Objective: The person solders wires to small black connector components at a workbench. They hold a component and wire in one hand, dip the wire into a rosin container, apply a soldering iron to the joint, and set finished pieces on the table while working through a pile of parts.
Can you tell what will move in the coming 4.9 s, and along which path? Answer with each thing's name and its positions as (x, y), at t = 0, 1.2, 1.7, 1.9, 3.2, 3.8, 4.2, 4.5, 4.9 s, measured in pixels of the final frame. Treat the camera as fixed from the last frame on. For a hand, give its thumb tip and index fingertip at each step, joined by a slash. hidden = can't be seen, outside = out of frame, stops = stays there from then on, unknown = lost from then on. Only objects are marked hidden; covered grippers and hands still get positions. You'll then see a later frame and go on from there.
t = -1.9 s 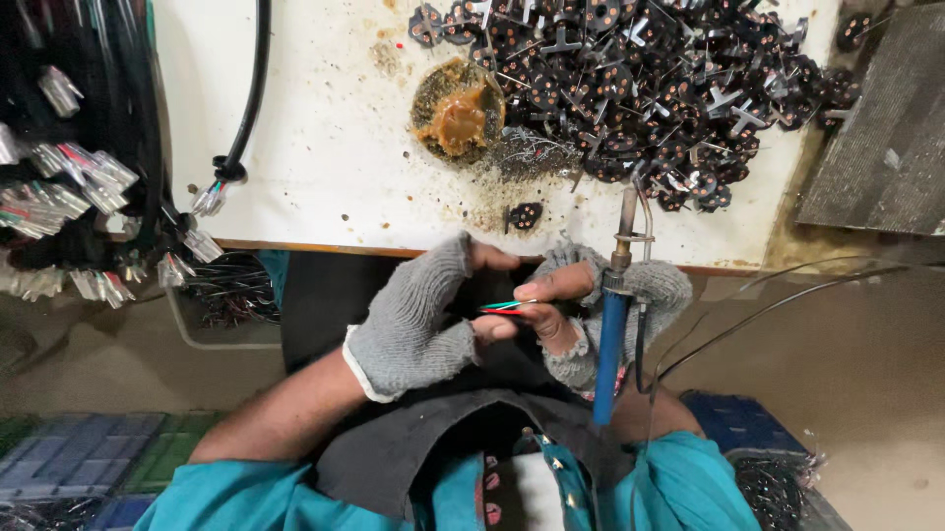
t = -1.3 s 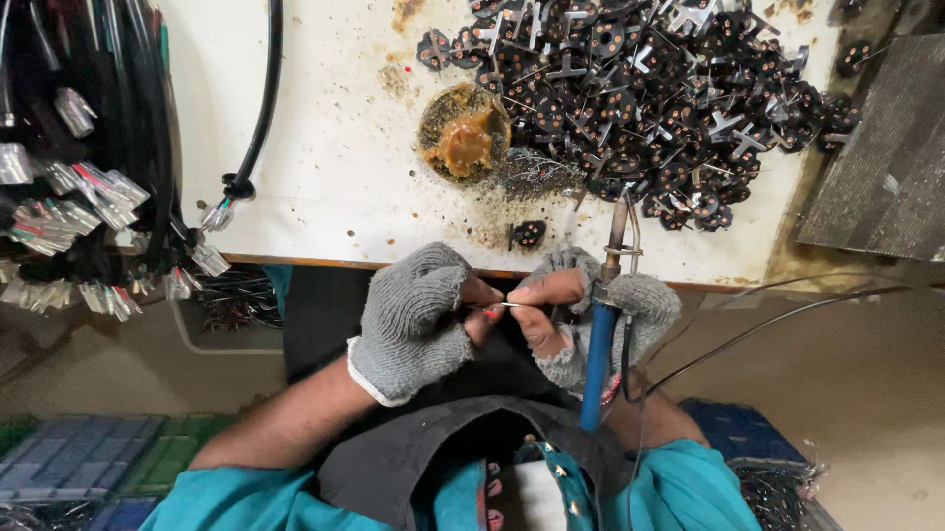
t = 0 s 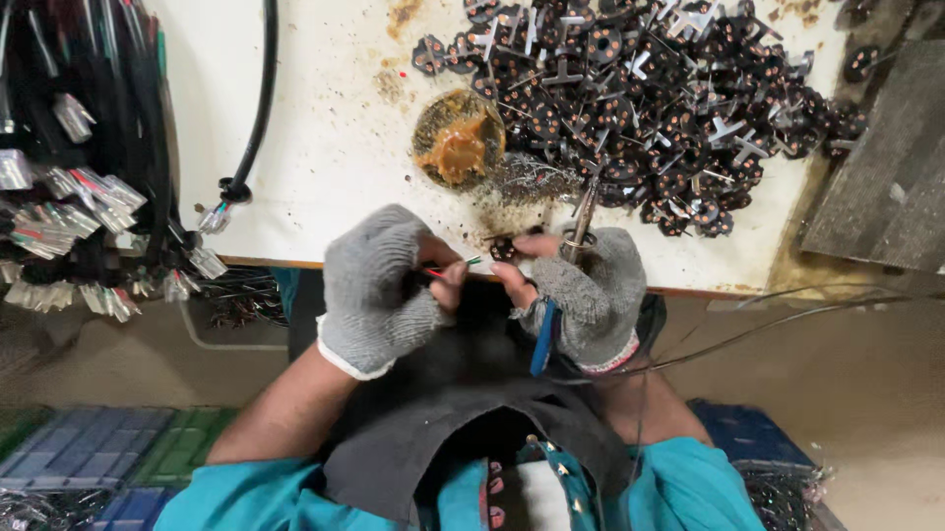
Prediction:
blue-handled soldering iron: (561, 288) (572, 370) (575, 368) (575, 366) (585, 392) (638, 373) (632, 363) (663, 396) (653, 379)
black cable with red and green wires: (443, 270) (493, 291) (499, 298) (503, 296) (508, 306) (511, 295) (514, 295) (518, 294) (521, 294)
small round black connector: (503, 248) (506, 273) (512, 277) (512, 276) (518, 284) (521, 275) (525, 274) stops
left hand: (458, 265)/(444, 264) (497, 296)/(473, 286) (504, 306)/(479, 293) (506, 309)/(480, 295) (504, 323)/(485, 300) (504, 307)/(492, 293) (506, 310)/(486, 294) (514, 308)/(497, 295) (512, 306)/(501, 295)
right hand: (496, 266)/(524, 264) (540, 343)/(556, 333) (545, 355)/(553, 354) (543, 353)/(556, 356) (543, 378)/(534, 370) (607, 344)/(621, 314) (614, 368)/(622, 331) (621, 342)/(631, 317) (612, 344)/(621, 318)

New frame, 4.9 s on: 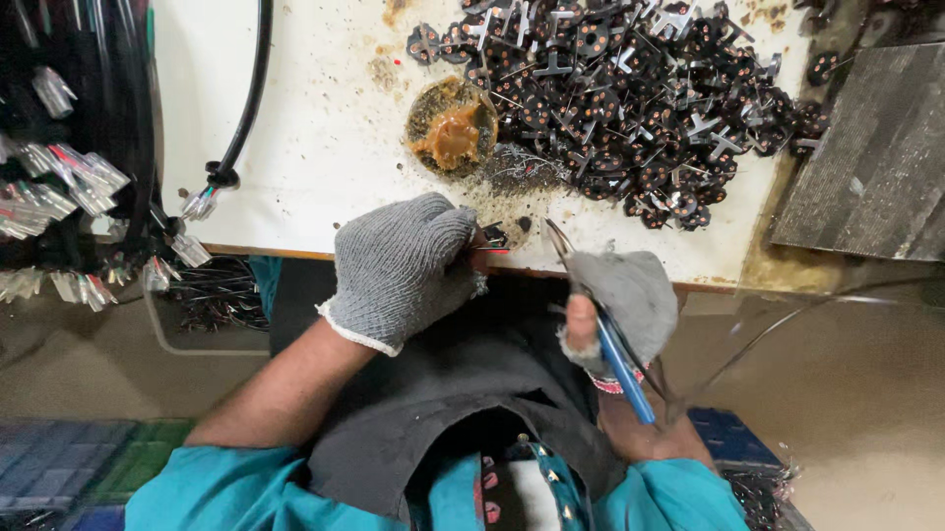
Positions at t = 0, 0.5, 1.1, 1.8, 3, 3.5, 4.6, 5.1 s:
blue-handled soldering iron: (602, 327) (612, 321) (569, 308) (564, 310) (566, 317) (549, 324) stops
left hand: (477, 260)/(466, 247) (477, 252)/(464, 241) (479, 262)/(463, 236) (477, 266)/(465, 230) (474, 253)/(460, 232) (481, 246)/(461, 229) (485, 251)/(465, 234) (484, 255)/(466, 238)
right hand: (567, 297)/(575, 275) (594, 315)/(584, 289) (534, 300)/(544, 281) (533, 297)/(540, 279) (534, 318)/(543, 300) (516, 304)/(530, 317) (524, 307)/(539, 314) (526, 309)/(516, 307)

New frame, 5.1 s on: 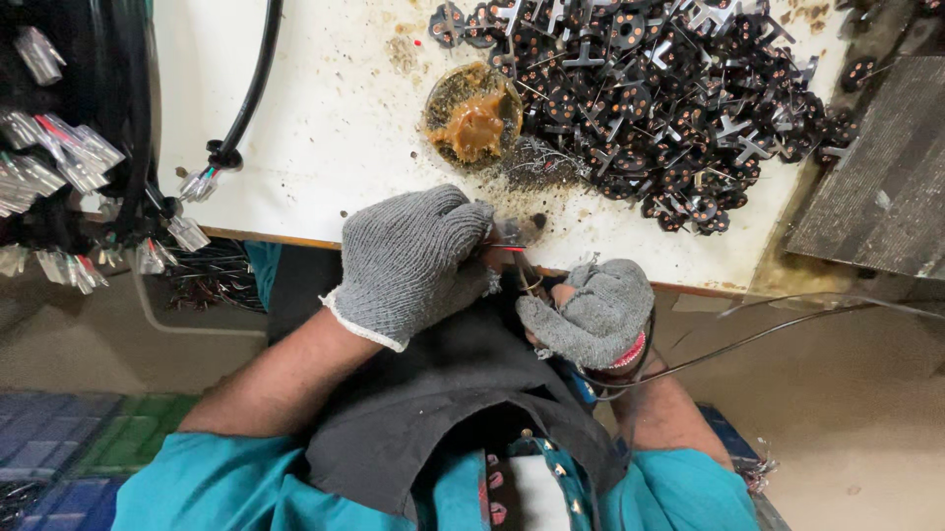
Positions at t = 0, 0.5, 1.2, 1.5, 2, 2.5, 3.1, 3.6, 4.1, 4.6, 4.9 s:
blue-handled soldering iron: (557, 335) (612, 325) (642, 304) (644, 302) (645, 301) (651, 293) (634, 303) (594, 302) (613, 291) (690, 189) (690, 262)
black cable with red and green wires: (499, 246) (499, 248) (504, 239) (505, 238) (502, 240) (504, 233) (502, 235) (504, 233) (490, 232) (252, 92) (252, 92)
small round black connector: (506, 232) (504, 232) (510, 227) (511, 226) (509, 228) (509, 223) (508, 223) (508, 223) (503, 226) outside outside
left hand: (495, 259)/(477, 241) (490, 262)/(473, 242) (501, 252)/(481, 235) (506, 250)/(482, 235) (502, 254)/(484, 235) (502, 243)/(484, 231) (504, 250)/(484, 230) (498, 251)/(484, 228) (493, 255)/(472, 231) (353, 133)/outside (525, 305)/(536, 225)
right hand: (534, 315)/(525, 315) (592, 322)/(592, 285) (629, 303)/(645, 258) (629, 306)/(643, 254) (631, 306)/(637, 252) (637, 279)/(636, 243) (616, 291)/(619, 249) (567, 276)/(567, 275) (565, 283)/(582, 255) (620, 155)/(717, 128) (599, 233)/(615, 230)

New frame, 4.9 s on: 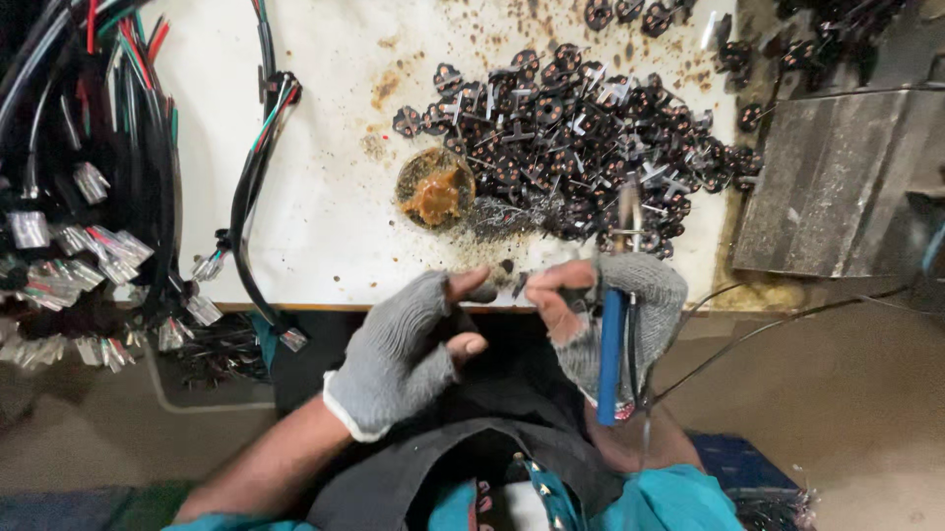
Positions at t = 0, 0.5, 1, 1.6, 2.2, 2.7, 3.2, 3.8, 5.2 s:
blue-handled soldering iron: (616, 299) (590, 336) (595, 334) (605, 342) (604, 337) (604, 341) (594, 341) (584, 351) (557, 353)
small round black connector: (518, 285) (494, 310) (468, 292) (503, 272) (509, 273) stops
left hand: (482, 351)/(482, 284) (482, 325)/(482, 303) (463, 303)/(462, 279) (498, 282)/(485, 278) (499, 285)/(492, 271) (483, 286)/(492, 261) (496, 286)/(496, 265) (494, 288)/(492, 271) (497, 292)/(503, 266)
right hand: (540, 283)/(552, 280) (533, 333)/(532, 318) (555, 339)/(551, 303) (593, 341)/(586, 299) (586, 331)/(586, 291) (583, 334)/(580, 295) (571, 344)/(570, 313) (553, 344)/(558, 330) (521, 352)/(550, 336)

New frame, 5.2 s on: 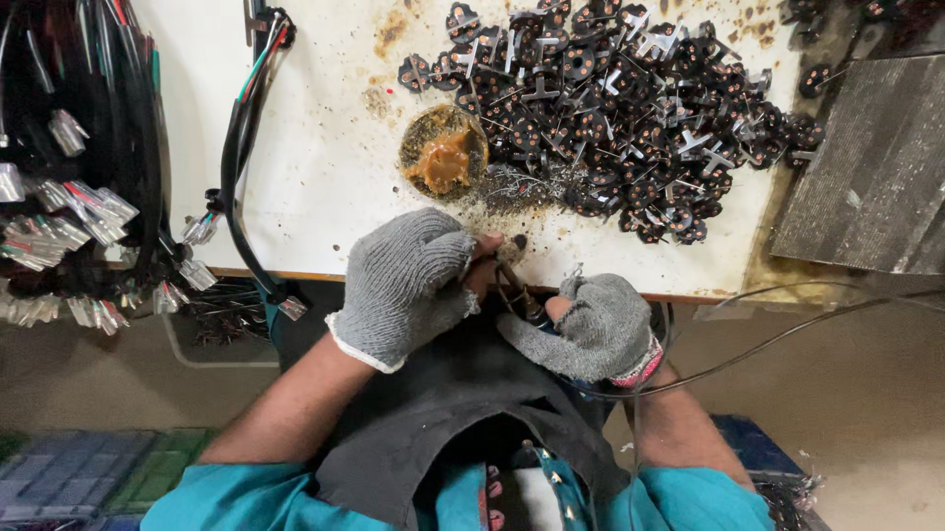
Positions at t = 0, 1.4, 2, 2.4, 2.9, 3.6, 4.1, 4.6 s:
blue-handled soldering iron: (549, 336) (576, 339) (582, 338) (582, 338) (627, 330) (610, 320) (595, 326) (599, 321)
right hand: (512, 332)/(544, 318) (543, 342)/(560, 336) (544, 336)/(559, 319) (547, 328)/(555, 313) (605, 342)/(597, 307) (580, 333)/(591, 291) (561, 338)/(570, 306) (571, 320)/(577, 285)

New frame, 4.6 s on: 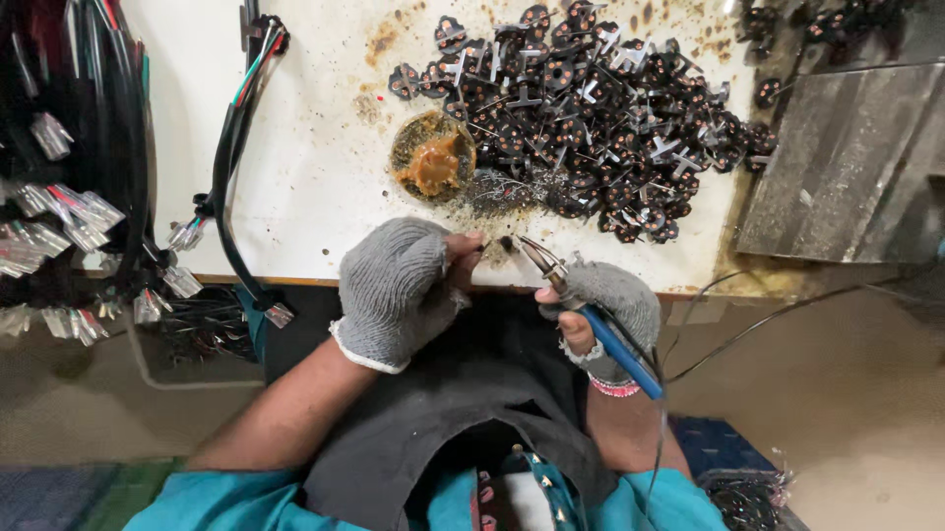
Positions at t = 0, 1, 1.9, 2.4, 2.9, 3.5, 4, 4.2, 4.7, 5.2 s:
blue-handled soldering iron: (588, 313) (583, 382) (612, 365) (568, 348) (598, 354) (588, 327) (605, 363) (603, 353) (607, 350) (612, 354)
small round black connector: (480, 246) hidden (488, 276) stops
left hand: (468, 266)/(475, 240) (550, 352)/(538, 351) (534, 338)/(526, 334) (568, 366)/(552, 343) (565, 369)/(556, 356) (589, 343)/(583, 322) (594, 363)/(589, 337) (592, 359)/(585, 336) (598, 363)/(590, 332) (604, 367)/(594, 334)
right hand: (562, 312)/(565, 281) (547, 376)/(569, 348) (581, 359)/(592, 314) (541, 340)/(565, 322) (548, 380)/(596, 329) (602, 513)/(570, 417) (643, 369)/(670, 354) (638, 351)/(657, 344) (651, 343)/(660, 334) (658, 341)/(659, 334)

